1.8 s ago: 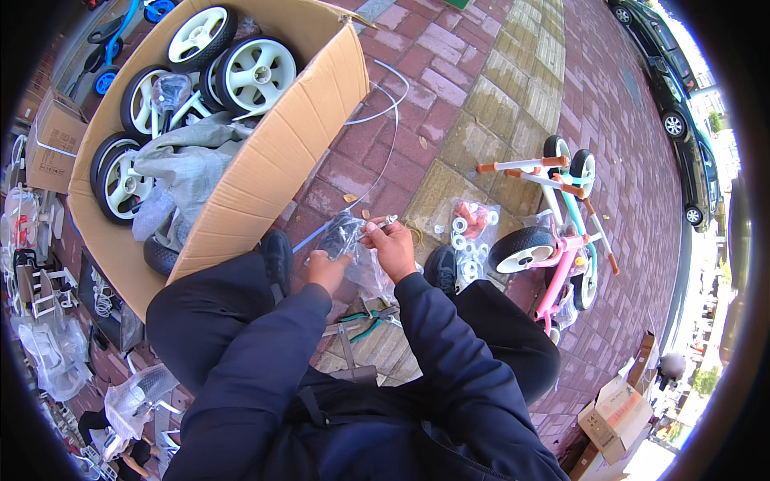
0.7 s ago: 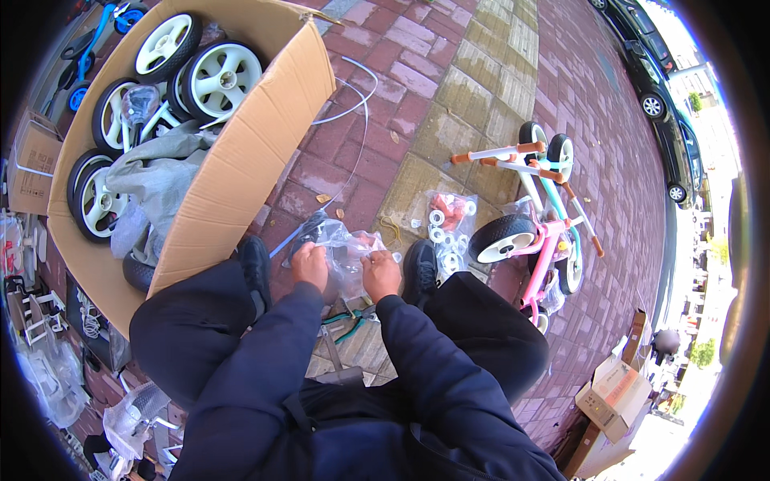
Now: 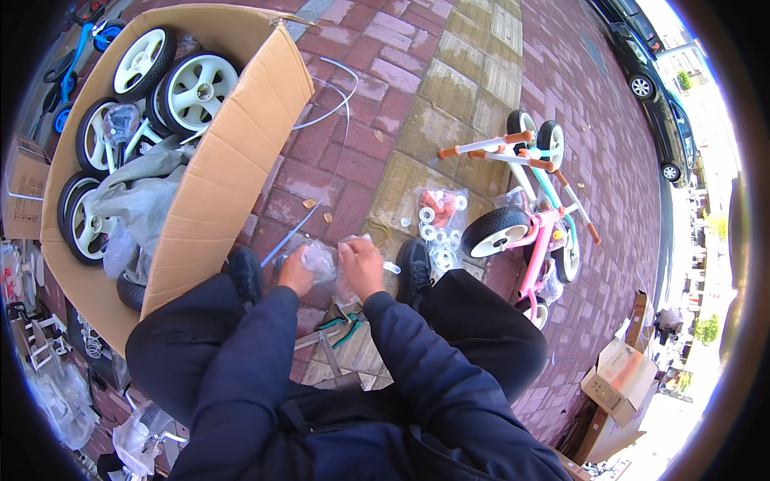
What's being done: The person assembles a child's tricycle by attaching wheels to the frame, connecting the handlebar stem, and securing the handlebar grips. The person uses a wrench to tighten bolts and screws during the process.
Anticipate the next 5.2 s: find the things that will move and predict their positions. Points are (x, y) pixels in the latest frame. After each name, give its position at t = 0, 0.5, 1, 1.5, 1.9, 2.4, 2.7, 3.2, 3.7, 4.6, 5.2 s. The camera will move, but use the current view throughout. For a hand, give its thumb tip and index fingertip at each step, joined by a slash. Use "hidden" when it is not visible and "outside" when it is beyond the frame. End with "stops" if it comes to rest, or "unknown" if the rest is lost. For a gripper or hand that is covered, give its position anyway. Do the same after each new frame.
clear bag of orange grips: (331, 265) (340, 254) (334, 257) (327, 250) (333, 253) (332, 249) (319, 248) (298, 247) (294, 245) (293, 284) (326, 251)
clear bag of white rings and orange parts: (439, 226) (439, 226) (440, 223) (430, 218) (401, 216) (376, 267) (375, 250) (329, 235) (356, 226) (316, 249) (354, 218)
clear bag of bolts and black parts: (289, 253) (299, 271) hidden hidden hidden (328, 300) (272, 305) hidden hidden (277, 329) (316, 303)
left hand: (317, 264)/(314, 255) (341, 288)/(339, 261) (332, 268)/(325, 270) (332, 264)/(322, 263) (331, 257)/(318, 259) (329, 250)/(319, 252) (343, 266)/(335, 247) (369, 246)/(357, 226) (364, 242)/(355, 232) (379, 293)/(356, 283) (179, 118)/(157, 119)
right hand: (342, 253)/(346, 251) (335, 277)/(331, 272) (435, 255)/(451, 257) (446, 212)/(449, 218) (440, 202)/(437, 208) (396, 229)/(398, 240) (420, 240)/(418, 237) (373, 250)/(367, 246) (384, 226)/(373, 218) (333, 302)/(330, 273) (352, 294)/(353, 290)

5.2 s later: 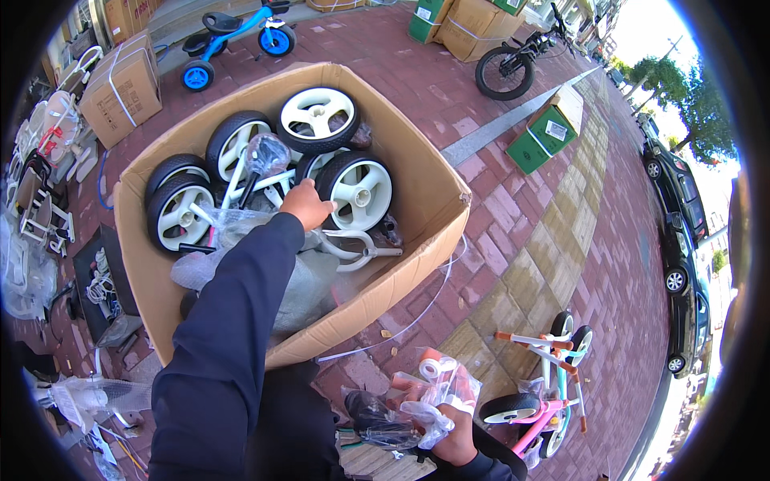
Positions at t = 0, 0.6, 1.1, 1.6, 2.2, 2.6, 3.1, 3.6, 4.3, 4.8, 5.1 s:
clear bag of orange grips: (411, 390) (423, 369) (423, 372) (440, 361) (419, 136) (370, 221) (370, 221) (370, 221) hidden hidden hidden
clear bag of white rings and orange parts: (449, 379) (457, 351) (455, 352) (469, 345) (435, 104) (376, 202) (376, 202) (376, 202) hidden hidden hidden
clear bag of bolts and black parts: (378, 420) (391, 392) (385, 394) (402, 387) (370, 179) (378, 251) (378, 251) (378, 251) hidden hidden hidden
white wheel with black tire: (357, 192) (264, 175) (290, 185) stops
white wheel with black tire: hidden (350, 195) (350, 195) (310, 188) (218, 207) (316, 156) stops
white metal tricycle fork: (355, 249) (355, 249) (371, 253) (355, 231) (273, 222) (306, 231) (394, 152) stops
large open cardboard box of parts: (289, 214) (289, 214) (289, 214) (289, 214) (289, 214) (289, 214) (289, 214) (281, 221) (329, 180) (315, 209) (315, 209)
white plastic packing strap: (431, 301) (431, 301) (431, 301) (431, 301) (431, 301) (431, 301) (431, 301) (431, 301) (431, 301) (431, 301) (246, 361)
left hand: (335, 207)/(309, 187) (239, 166)/(223, 138) (369, 259)/(382, 232) (352, 236)/(355, 217) (277, 227)/(268, 210) (304, 233)/(298, 213) (240, 226)/(232, 195) (163, 329)/(182, 321) (384, 279)/(388, 268) (276, 373)/(259, 355) (288, 341)/(280, 337)
right hand: (414, 425)/(418, 423) (427, 405)/(432, 406) (427, 410)/(433, 406) (443, 399)/(452, 395) (462, 195)/(473, 179) (418, 212)/(413, 213) (418, 316)/(420, 304) (308, 311)/(320, 318) (483, 236)/(489, 227) (399, 409)/(396, 407) (388, 413)/(389, 405)

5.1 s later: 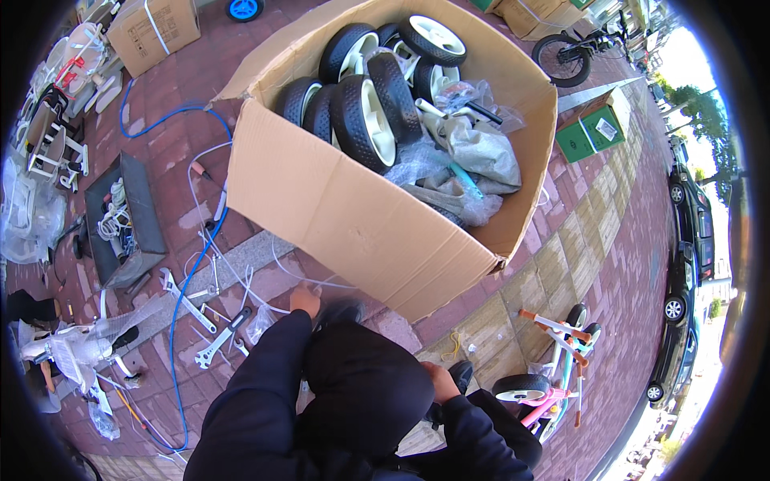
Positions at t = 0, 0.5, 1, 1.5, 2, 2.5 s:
large open cardboard box of parts: (391, 156) (391, 156) (391, 156) (391, 156) (443, 120) (480, 97)
white plastic packing strap: (274, 308) (292, 318) (286, 310) (373, 286) stops
left hand: (318, 289)/(310, 284) (298, 275)/(299, 268) (301, 266)/(302, 266) (329, 194)/(286, 139) (241, 110)/(233, 121) (327, 194)/(301, 173)
right hand: (414, 375)/(415, 367) (408, 344)/(406, 338) (462, 373)/(463, 353) (452, 371)/(452, 349) (476, 245)/(493, 232) (553, 228)/(550, 207)

